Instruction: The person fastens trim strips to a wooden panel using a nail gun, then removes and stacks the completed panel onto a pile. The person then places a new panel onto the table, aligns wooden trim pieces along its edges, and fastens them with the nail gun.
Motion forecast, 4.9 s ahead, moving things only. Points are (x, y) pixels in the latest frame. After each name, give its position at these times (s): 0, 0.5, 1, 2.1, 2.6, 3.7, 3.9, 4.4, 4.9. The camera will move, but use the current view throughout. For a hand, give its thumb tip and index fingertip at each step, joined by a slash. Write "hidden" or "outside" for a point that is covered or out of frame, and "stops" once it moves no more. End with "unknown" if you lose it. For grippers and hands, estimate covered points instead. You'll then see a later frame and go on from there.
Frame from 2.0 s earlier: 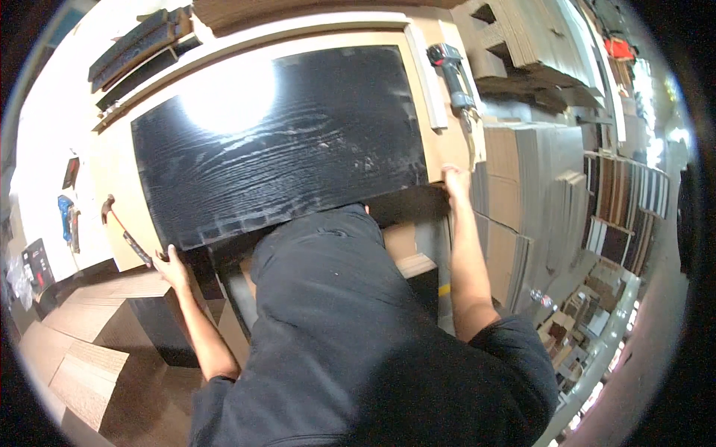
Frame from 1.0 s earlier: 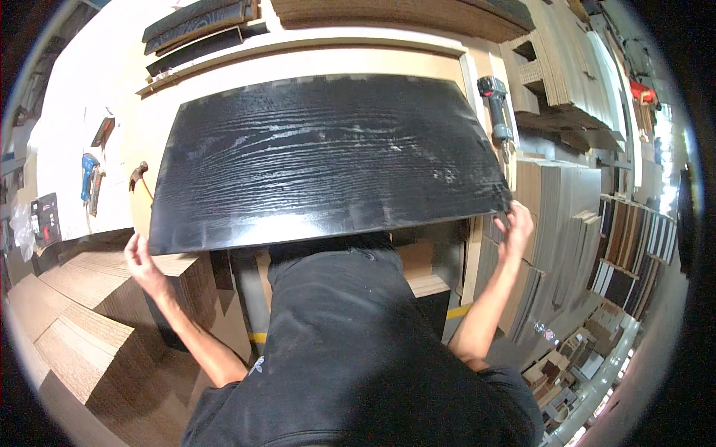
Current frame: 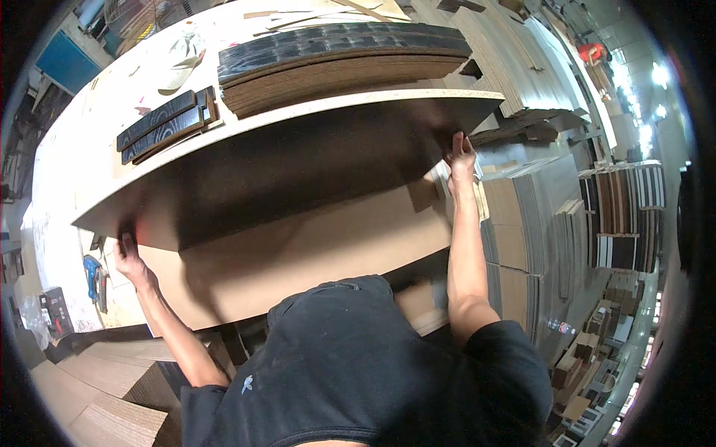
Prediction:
large black wood-grain panel: (296, 162) (303, 215) (306, 215) (299, 219) (307, 214) (308, 206) stops
left hand: (126, 234)/(123, 225) (177, 239)/(170, 245) (194, 228)/(182, 239) (204, 316)/(200, 312) (199, 311)/(199, 304) (215, 298)/(214, 296) (200, 266)/(182, 267) (274, 77)/(257, 49) (269, 93)/(266, 65)
right hand: (457, 132)/(449, 138) (418, 168)/(426, 175) (422, 176)/(428, 176) (439, 238)/(439, 231) (438, 247)/(441, 234) (446, 233)/(455, 225) (448, 232)/(458, 224) (447, 235)/(456, 229) (440, 231)/(449, 229)

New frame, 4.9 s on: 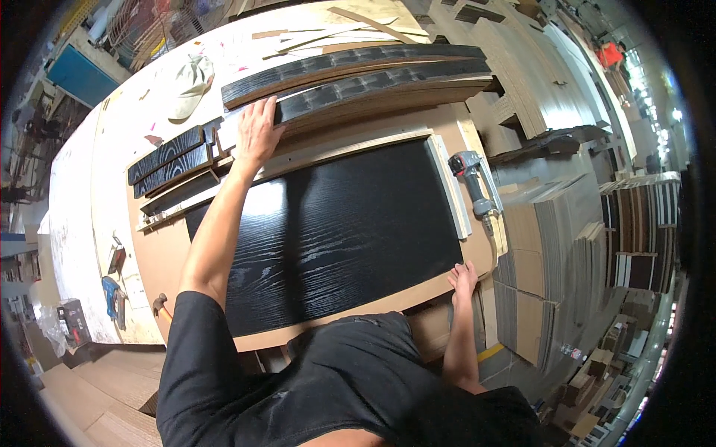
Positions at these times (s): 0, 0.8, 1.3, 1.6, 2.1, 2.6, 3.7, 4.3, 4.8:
long black trim strip: (371, 82) (326, 207) (316, 190) (317, 181) (319, 176) (319, 177) (315, 184) stops
grey and red pneumatic nail gun: (473, 182) (473, 182) (473, 182) (473, 182) (473, 182) (472, 181) (453, 150) (452, 151) (428, 157)
left hand: (281, 127)/(276, 98) (231, 265)/(223, 243) (293, 223)/(286, 198) (334, 194)/(341, 179) (329, 185)/(338, 167) (337, 184)/(344, 166) stops
right hand: (458, 265)/(467, 261) (453, 259)/(460, 254) (450, 261)/(463, 255) (449, 266)/(459, 260) (472, 255)/(478, 248) (469, 189)/(482, 171) (457, 167)/(452, 163) (456, 167)/(452, 165) (436, 177)/(428, 171)

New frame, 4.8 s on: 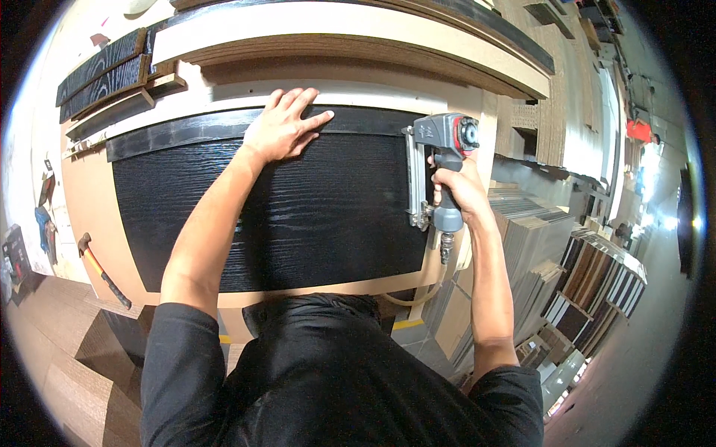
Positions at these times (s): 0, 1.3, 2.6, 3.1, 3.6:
long black trim strip: (280, 122) (350, 115) (281, 120) (270, 122) (260, 125)
grey and red pneumatic nail gun: (443, 159) (382, 290) (413, 232) (415, 154) (413, 152)
left hand: (314, 133)/(332, 112) (403, 126)/(414, 98) (298, 135)/(280, 91) unknown
right hand: (436, 178)/(430, 164) (375, 313)/(368, 288) (405, 256)/(404, 233) (416, 178)/(412, 166) (415, 177)/(411, 166)

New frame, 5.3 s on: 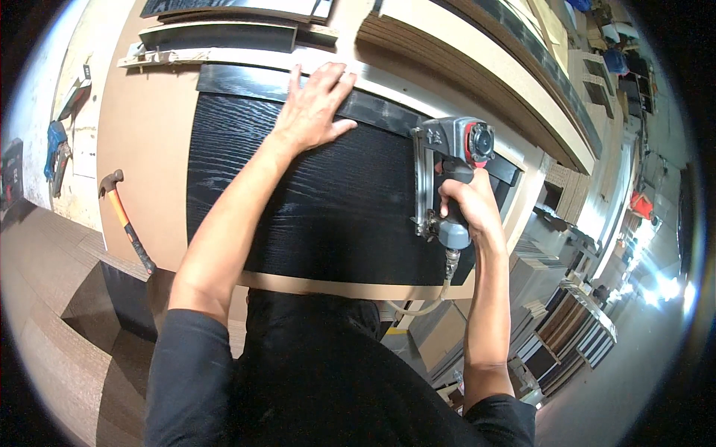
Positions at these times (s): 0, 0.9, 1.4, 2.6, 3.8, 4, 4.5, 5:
long black trim strip: (369, 108) (294, 93) stops
grey and red pneumatic nail gun: (451, 165) (399, 137) (396, 138) (392, 138) (249, 82) (247, 81) (246, 80) (309, 192)
left hand: (351, 124)/(353, 75) (317, 113)/(308, 64) (315, 114)/(307, 65) unknown
right hand: (443, 187)/(439, 180) (389, 168)/(383, 151) (386, 166)/(383, 160) (382, 165)/(378, 154) (248, 116)/(249, 112) (248, 113)/(250, 111) (244, 113)/(249, 112) (308, 227)/(316, 225)

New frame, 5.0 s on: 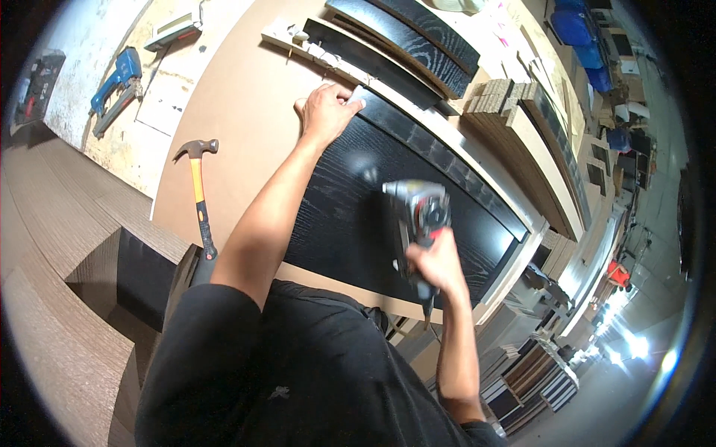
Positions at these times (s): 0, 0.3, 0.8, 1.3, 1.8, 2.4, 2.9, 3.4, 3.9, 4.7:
short black trim strip: (431, 28) (431, 28) (431, 28) (431, 28) (422, 29) (314, 187) (334, 175) (330, 176) stops
grey and red pneumatic nail gun: (417, 223) (414, 307) (404, 322) (401, 323) (406, 323) (413, 310) (417, 297) (421, 290) (423, 286) (444, 239)
left hand: (360, 104)/(349, 100) (360, 95)/(360, 81) (485, 85)/(499, 61) (516, 132)/(529, 116) (404, 35)/(428, 9) (345, 157)/(323, 121) (362, 145)/(340, 116) (366, 149)/(342, 120) stops
right hand: (411, 249)/(415, 249) (403, 321)/(405, 312) (387, 332)/(389, 333) (386, 330)/(386, 330) (392, 330)/(390, 331) (400, 322)/(402, 321) (402, 316)/(405, 313) (406, 308)/(409, 299) (407, 305)/(412, 297) (434, 268)/(436, 245)

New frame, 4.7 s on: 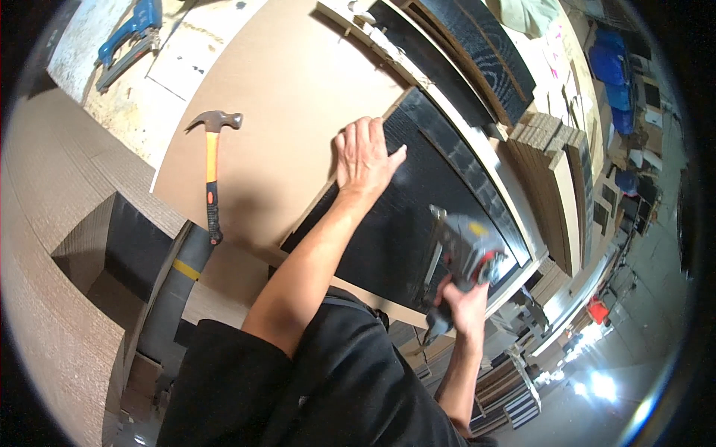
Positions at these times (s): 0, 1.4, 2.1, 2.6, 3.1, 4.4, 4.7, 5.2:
short black trim strip: (352, 179) (352, 185) (351, 184) (348, 174) (343, 181) (343, 182) (340, 189) (340, 192)
grey and red pneumatic nail gun: (461, 259) (449, 170) (447, 166) (425, 225) (409, 216) (406, 221) (377, 259) (366, 263)
left hand: (400, 150)/(378, 118) (400, 149)/(379, 117) (399, 147)/(379, 115) (316, 218)/(307, 200) (311, 224)/(304, 214) (309, 221)/(304, 212) stops
right hand: (446, 286)/(451, 263) (441, 196)/(439, 186) (438, 191)/(435, 185) (416, 249)/(413, 238) (404, 244)/(400, 233) (399, 248)/(394, 240) (374, 283)/(376, 284) (362, 289)/(365, 290)

